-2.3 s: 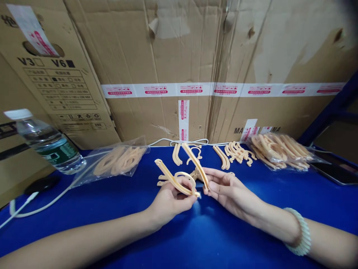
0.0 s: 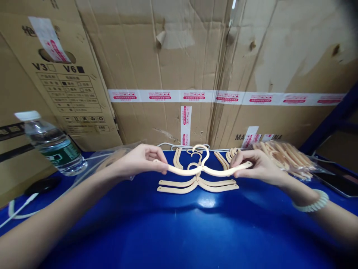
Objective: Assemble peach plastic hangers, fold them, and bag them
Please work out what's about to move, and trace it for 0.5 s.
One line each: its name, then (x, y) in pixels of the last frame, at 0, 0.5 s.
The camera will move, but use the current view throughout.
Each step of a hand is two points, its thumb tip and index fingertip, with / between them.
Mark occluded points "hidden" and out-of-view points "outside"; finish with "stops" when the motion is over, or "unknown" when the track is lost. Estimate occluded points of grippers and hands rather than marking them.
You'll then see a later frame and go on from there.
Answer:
peach plastic hanger: (200, 169) (199, 190)
left hand: (172, 170)/(167, 168) (165, 192)/(163, 193)
right hand: (233, 178)/(234, 173) (223, 196)/(227, 198)

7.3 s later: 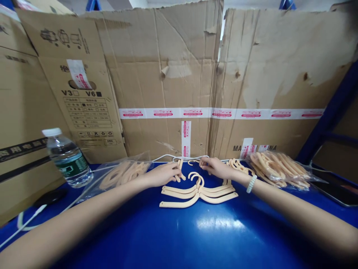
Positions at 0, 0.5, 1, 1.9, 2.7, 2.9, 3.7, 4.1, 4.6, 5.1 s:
peach plastic hanger: (178, 170) (183, 177) (187, 189) (186, 205) (189, 207) (188, 203) (190, 199) (189, 197) (185, 197) (185, 195)
peach hanger arm: hidden (218, 170) (218, 170) (218, 170) (218, 170) (218, 170) (219, 169) (219, 168) (204, 164) (213, 179)
peach hanger hook: (200, 162) (205, 169) (213, 182) (209, 184) (210, 189) (209, 190) hidden hidden hidden hidden
left hand: (176, 177)/(180, 179) (190, 187)/(192, 188) (195, 202)/(193, 205) (196, 206)/(194, 211) (202, 214)/(196, 216) (200, 214)/(191, 206) (204, 207)/(196, 204) (205, 207)/(195, 203) (202, 204)/(193, 201) (202, 204)/(190, 199)
right hand: (201, 168)/(201, 168) (210, 179)/(209, 178) (207, 197)/(206, 198) (205, 197)/(205, 200) (202, 205)/(208, 209) (201, 205)/(207, 209) (224, 178)/(220, 181) (221, 176)/(218, 178) (220, 175)/(217, 176) (207, 196)/(206, 195)

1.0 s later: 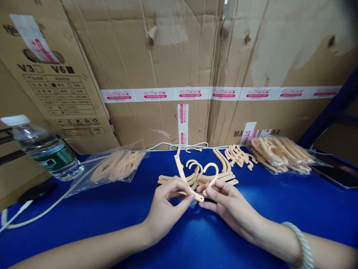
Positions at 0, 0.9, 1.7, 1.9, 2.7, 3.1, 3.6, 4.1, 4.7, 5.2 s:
peach plastic hanger: (184, 181) (184, 198) (187, 201) (186, 197) (188, 191) (187, 190) (182, 189) (181, 188) (196, 197) (199, 199)
peach hanger arm: (222, 160) (222, 160) (222, 160) (222, 160) (219, 157) (219, 156) (203, 154) (214, 170) (212, 175) (212, 177)
peach hanger hook: (213, 173) (209, 175) (210, 179) (209, 181) hidden hidden hidden hidden hidden hidden
left hand: (193, 194)/(191, 197) (195, 198)/(192, 204) (201, 207)/(195, 209) (199, 206)/(189, 198) (203, 199)/(194, 195) (204, 199)/(193, 195) (201, 197)/(191, 193) (201, 197)/(188, 191) (205, 205)/(193, 193) (202, 205)/(195, 200)
right hand: (206, 189)/(205, 189) (204, 189)/(204, 192) (201, 198)/(207, 200) (200, 199)/(206, 201) (224, 166)/(219, 169) (220, 164)/(217, 166) (221, 165)/(218, 166) (206, 189)/(205, 186) (203, 200)/(203, 195) (199, 208)/(205, 202)

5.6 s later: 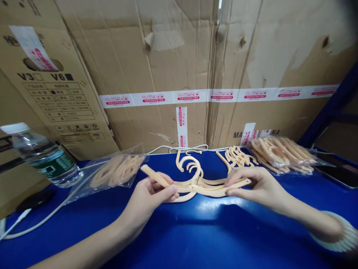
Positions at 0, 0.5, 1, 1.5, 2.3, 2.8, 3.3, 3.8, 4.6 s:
peach plastic hanger: (196, 193) (196, 193) (196, 193) (198, 182) (198, 181) (199, 183) (199, 186) stops
peach plastic hanger: (194, 188) (200, 199) (196, 188) (197, 188) (198, 186) (199, 188) stops
left hand: (180, 187)/(173, 185) (165, 204)/(170, 212) (165, 189)/(165, 193) (176, 195)/(175, 175) (179, 195)/(179, 179) (176, 198)/(177, 176) (167, 189)/(176, 187) (167, 186)/(173, 183) (174, 166)/(183, 167)
right hand: (225, 193)/(227, 192) (233, 203)/(231, 204) (226, 190)/(224, 191) (229, 192)/(225, 179) (228, 188)/(226, 177) (234, 191)/(229, 180) (238, 183)/(232, 182) (238, 179)/(234, 182) (196, 151)/(196, 146)

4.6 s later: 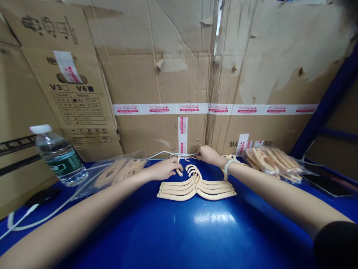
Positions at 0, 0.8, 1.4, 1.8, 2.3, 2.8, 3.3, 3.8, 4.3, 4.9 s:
peach plastic hanger: (178, 167) (183, 168) (180, 194) (181, 200) (182, 204) (184, 204) (185, 200) (182, 194) (180, 193) (179, 193)
peach hanger arm: (220, 166) (220, 166) (220, 166) (220, 166) (220, 166) (220, 166) (220, 166) (220, 166) (226, 161) (211, 170)
peach hanger hook: (192, 158) (202, 149) (209, 180) (202, 181) (202, 184) (203, 185) (202, 188) hidden hidden hidden
left hand: (174, 171)/(182, 172) (183, 182)/(185, 183) (194, 202)/(187, 200) (194, 206)/(186, 207) (193, 207)/(186, 213) (195, 209)/(186, 212) (198, 209)/(188, 196) (197, 207)/(186, 199) stops
right hand: (194, 157)/(195, 154) (203, 155)/(210, 162) (204, 193)/(203, 197) (203, 198)/(201, 202) (201, 200)/(202, 201) (198, 204)/(201, 201) (196, 208)/(200, 207) (225, 171)/(217, 174) (225, 160)/(223, 160) (211, 185)/(212, 174)

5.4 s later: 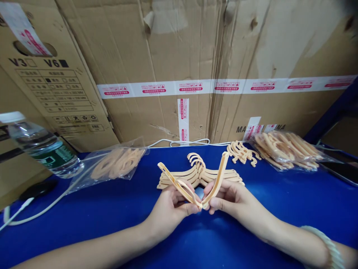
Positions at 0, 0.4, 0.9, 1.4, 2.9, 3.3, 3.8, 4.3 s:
peach plastic hanger: (200, 180) (200, 180) (200, 180) (200, 180) (191, 161) (191, 163) (190, 161) (188, 159)
peach plastic hanger: (200, 184) (200, 184) (200, 184) (200, 184) (191, 167) (192, 168) (191, 165) (188, 164)
peach plastic hanger: (197, 201) (201, 205) (202, 201) (200, 175) (191, 155) (191, 158) (190, 157) (188, 157)
peach plastic hanger: (200, 176) (200, 176) (200, 176) (200, 176) (191, 157) (191, 159) (190, 157) (188, 156)
peach plastic hanger: (200, 170) (200, 170) (200, 170) (200, 170) (191, 153) (191, 155) (190, 154) (188, 153)
peach hanger arm: (218, 182) (218, 186) (226, 184) hidden hidden hidden hidden hidden
left hand: (205, 209)/(193, 194) (207, 213)/(196, 201) (204, 208)/(192, 196) (173, 171)/(169, 164) (163, 166)/(159, 171) (169, 173)/(169, 167) (185, 172)/(178, 154) (183, 172)/(179, 153)
right hand: (207, 203)/(206, 195) (207, 210)/(206, 202) (206, 211)/(210, 201) (237, 176)/(237, 179) (216, 164)/(220, 163) (220, 166)/(216, 162) (198, 170)/(203, 153) (196, 169)/(201, 152)

